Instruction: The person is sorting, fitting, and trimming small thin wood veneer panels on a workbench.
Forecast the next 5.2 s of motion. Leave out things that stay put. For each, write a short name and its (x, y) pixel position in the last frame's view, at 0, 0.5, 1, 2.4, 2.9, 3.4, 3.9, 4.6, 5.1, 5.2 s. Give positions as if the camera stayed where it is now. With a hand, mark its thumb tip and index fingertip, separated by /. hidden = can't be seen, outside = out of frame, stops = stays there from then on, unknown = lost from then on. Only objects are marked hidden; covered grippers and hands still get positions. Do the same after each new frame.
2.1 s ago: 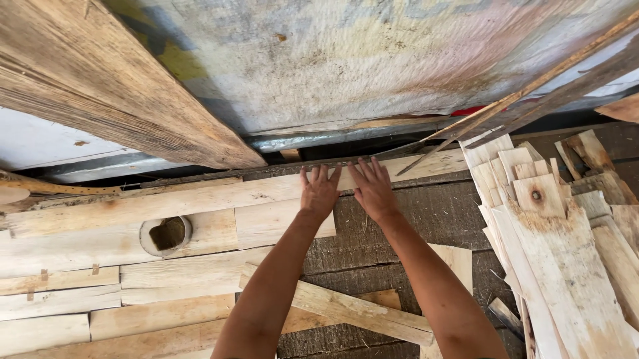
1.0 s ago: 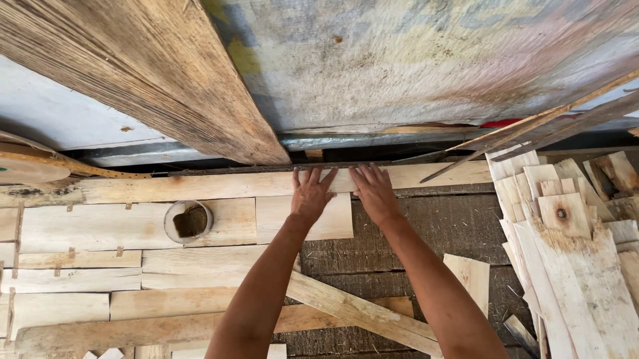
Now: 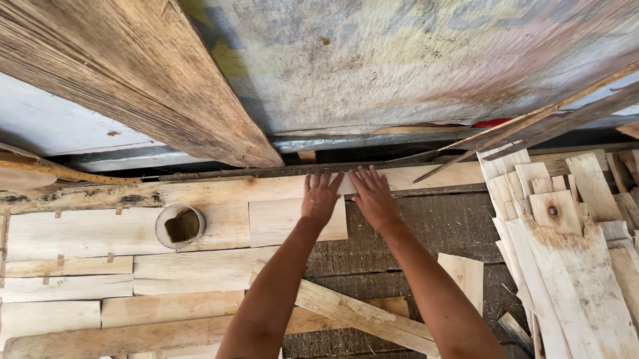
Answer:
long pale veneer strip: (404, 177) (434, 175) (450, 174) (457, 173) (459, 172) (461, 172) (459, 173) (462, 172) stops
left hand: (340, 196)/(341, 171) (325, 200)/(321, 172) (323, 197)/(323, 172) (326, 198)/(338, 172) (325, 200)/(338, 174) (328, 199)/(337, 176) (329, 200)/(332, 178) (330, 200)/(332, 177) (331, 198)/(312, 174) (331, 198)/(313, 174)
right hand: (351, 198)/(351, 171) (385, 187)/(380, 167) (373, 187)/(364, 168) (397, 184)/(392, 165) (419, 185)/(414, 164) (423, 184)/(418, 164) (421, 185)/(413, 165) (421, 185)/(413, 164) stops

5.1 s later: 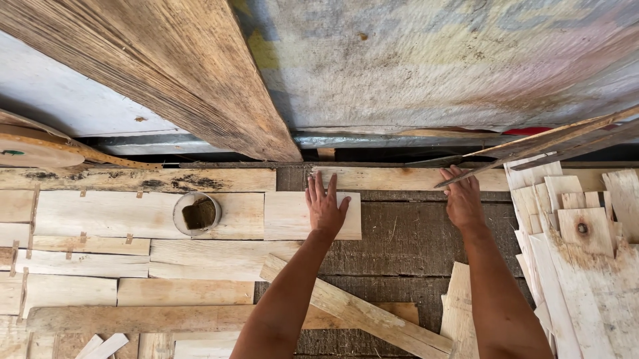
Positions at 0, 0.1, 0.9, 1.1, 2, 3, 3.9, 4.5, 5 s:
medium veneer strip with ragged end: (359, 310) (359, 310) (359, 310) (359, 310) (359, 310) (359, 310) (359, 310) (355, 325) (357, 334)
left hand: (349, 197)/(332, 172) (350, 197)/(333, 172) (351, 197)/(335, 173) (350, 196)/(335, 172) (352, 198)/(332, 171) (354, 200)/(331, 173) (326, 197)/(327, 179) (328, 309)/(328, 293) (297, 326)/(299, 316)
right hand: (448, 190)/(442, 169) (448, 189)/(442, 168) (435, 191)/(470, 179) (428, 191)/(467, 177) (473, 185)/(503, 192) (469, 186)/(505, 189) (456, 200)/(484, 186) (367, 329)/(379, 300) (372, 351)/(378, 323)

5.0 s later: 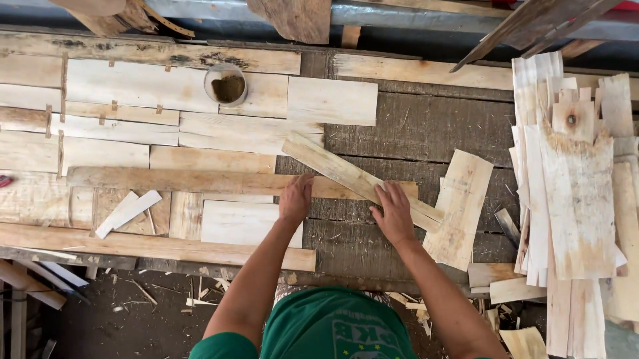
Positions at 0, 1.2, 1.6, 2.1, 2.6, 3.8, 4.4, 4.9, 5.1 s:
medium veneer strip with ragged end: (361, 182) (376, 180) (364, 178) stops
short yellowish veneer piece: (517, 290) (517, 290) (517, 290) (517, 290) (512, 285) (462, 222) stops
wide stained veneer sheet: (581, 204) (581, 204) (572, 194) (591, 191) (600, 188) (608, 199) stops
left hand: (310, 182)/(311, 176) (440, 226)/(438, 216) (512, 241)/(508, 232) (519, 247)/(524, 235) (532, 267)/(518, 264) (462, 225)/(461, 208) (447, 236)/(454, 213) (460, 220)/(453, 213) (458, 217)/(447, 210)
right hand: (370, 208)/(378, 184) (471, 240)/(474, 227) (557, 237)/(599, 218) (587, 236)/(624, 218) (554, 260)/(584, 222) (498, 295)/(491, 257) (500, 249)/(508, 225) (506, 227)/(501, 225) (513, 222)/(502, 217)

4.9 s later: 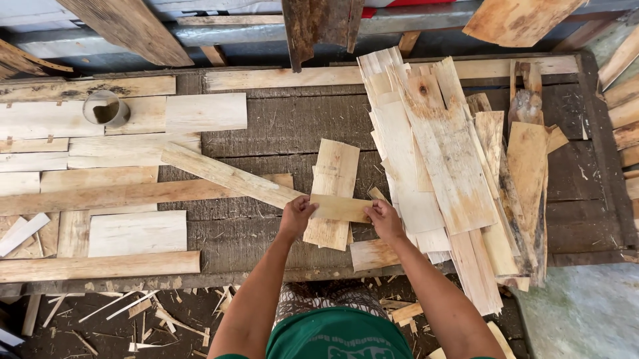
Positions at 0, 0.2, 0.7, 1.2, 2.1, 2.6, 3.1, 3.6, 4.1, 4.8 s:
short yellowish veneer piece: (340, 208) (340, 208) (329, 211) (309, 212) (203, 200) (200, 207) (206, 211) (179, 208) (56, 202) outside
left hand: (317, 205)/(315, 201) (315, 203)/(311, 200) (300, 207)/(300, 203) (287, 209)/(282, 216) (187, 200)/(187, 197) (180, 197)/(185, 205) (187, 203)/(191, 202) (162, 202)/(166, 199) (50, 203)/(49, 199) outside
right hand: (365, 208)/(364, 208) (372, 203)/(367, 201) (353, 216)/(352, 211) (338, 206)/(337, 213) (236, 201)/(240, 199) (242, 200)/(243, 197) (243, 203)/(241, 201) (215, 200)/(217, 194) (94, 197)/(99, 184) outside

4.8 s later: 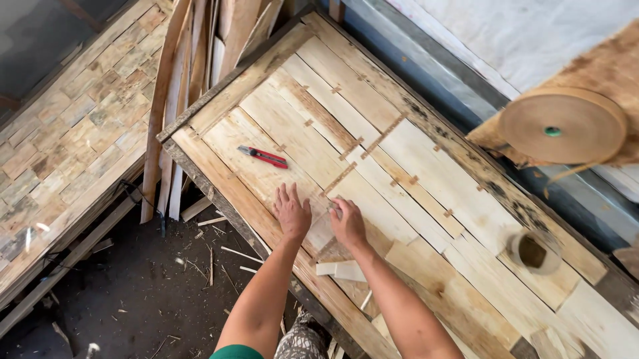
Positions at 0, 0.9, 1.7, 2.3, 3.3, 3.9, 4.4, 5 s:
short yellowish veneer piece: (321, 229) (306, 223) (412, 278) (448, 300) outside outside outside outside
red utility knife: (265, 157) (279, 155) (435, 274) outside outside outside outside outside
left hand: (307, 200)/(292, 183) (300, 197)/(290, 180) (409, 291)/(418, 258) (432, 325)/(451, 286) outside outside outside outside
right hand: (331, 211)/(332, 199) (291, 170)/(292, 163) (424, 290)/(429, 285) outside outside outside outside outside

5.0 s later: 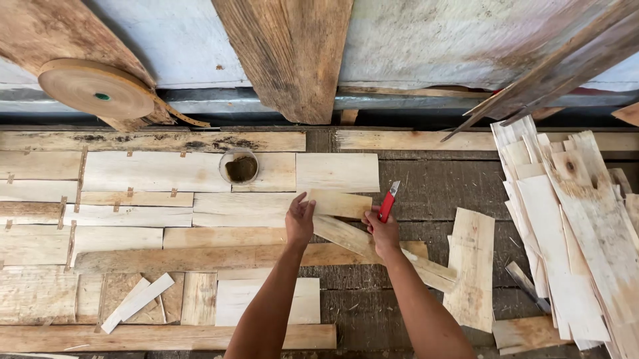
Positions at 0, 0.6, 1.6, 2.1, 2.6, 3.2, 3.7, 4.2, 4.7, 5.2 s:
short yellowish veneer piece: (339, 204) (338, 149) (329, 142) stops
red utility knife: (387, 203) (382, 151) (366, 140) (365, 138) (365, 139) (365, 139) (372, 142) (374, 142) (373, 143) (380, 145)
left hand: (315, 202)/(308, 196) (311, 170)/(300, 155) (311, 167)/(304, 151) (311, 166)/(306, 150) (312, 165)/(304, 147) (314, 163)/(304, 143) (314, 161)/(306, 145) (316, 160)/(309, 143) (348, 163)/(348, 141) (349, 161)/(348, 141)
right hand: (368, 212)/(372, 209) (363, 159)/(367, 158) (355, 147)/(357, 144) (354, 148)/(356, 143) (354, 148)/(356, 145) (354, 149)/(357, 143) (359, 150)/(362, 148) (362, 149)/(363, 147) (362, 150)/(362, 148) (382, 153)/(373, 161)

